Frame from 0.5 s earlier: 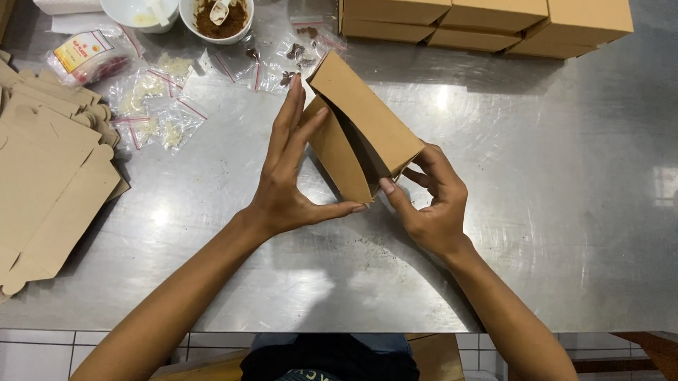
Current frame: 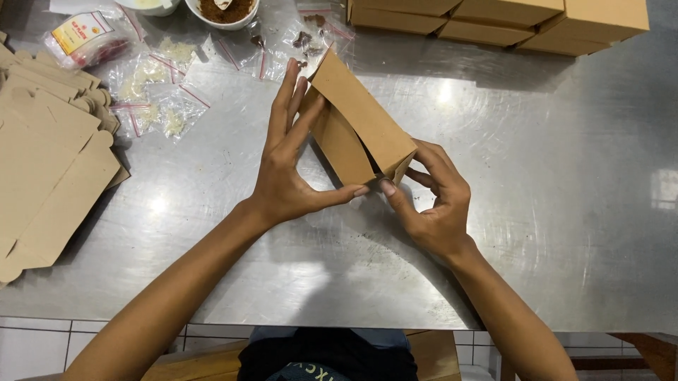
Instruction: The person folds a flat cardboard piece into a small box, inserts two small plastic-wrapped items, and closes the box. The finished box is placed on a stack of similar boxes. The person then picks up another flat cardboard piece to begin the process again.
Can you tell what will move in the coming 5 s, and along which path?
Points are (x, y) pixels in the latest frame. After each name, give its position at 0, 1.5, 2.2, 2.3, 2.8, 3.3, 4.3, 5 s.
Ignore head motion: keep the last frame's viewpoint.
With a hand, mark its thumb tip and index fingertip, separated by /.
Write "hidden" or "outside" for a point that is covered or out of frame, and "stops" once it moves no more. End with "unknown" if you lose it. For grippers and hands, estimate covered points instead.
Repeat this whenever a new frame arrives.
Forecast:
folded brown cardboard box: (359, 121) (355, 131) (361, 128) (374, 137) (400, 124) outside outside outside
flat die-cut cardboard sheet: (44, 190) (44, 190) (44, 190) (44, 190) (44, 190) (44, 190) (44, 190) (10, 181)
left hand: (369, 191)/(324, 90) (367, 202)/(339, 95) (363, 195)/(341, 99) (363, 200)/(350, 112) (310, 141)/(321, 98) (275, 104)/(306, 95) (283, 107)/(300, 97) (92, 230)/(33, 194)
right hand: (386, 184)/(404, 140) (359, 197)/(367, 140) (363, 181)/(367, 139) (368, 183)/(387, 138) (409, 180)/(412, 86) outside unknown

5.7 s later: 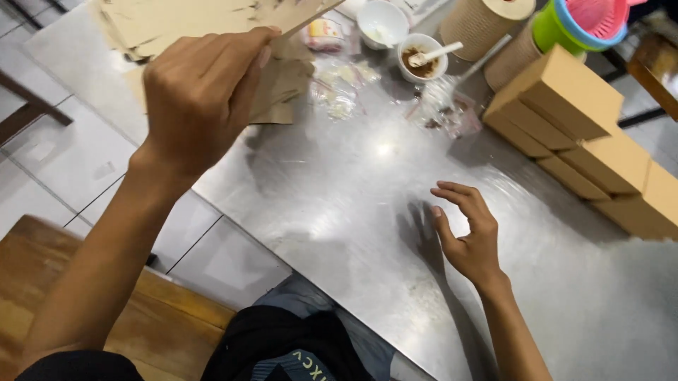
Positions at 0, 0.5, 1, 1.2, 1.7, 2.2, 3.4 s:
flat die-cut cardboard sheet: (265, 26) (429, 257) (396, 231) (381, 216) (379, 213) (367, 201) (360, 199)
left hand: (261, 46)/(271, 42) (395, 289)/(422, 293) (319, 196)/(344, 195) (313, 154)/(338, 151) (442, 270)/(458, 202) (419, 273)/(469, 208) (397, 280)/(459, 214)
right hand: (436, 207)/(432, 192) (552, 232)/(490, 224) (479, 267)/(471, 261) (458, 284)/(450, 284) (471, 266)/(469, 249) (427, 273)/(442, 237) (449, 226)/(474, 200)

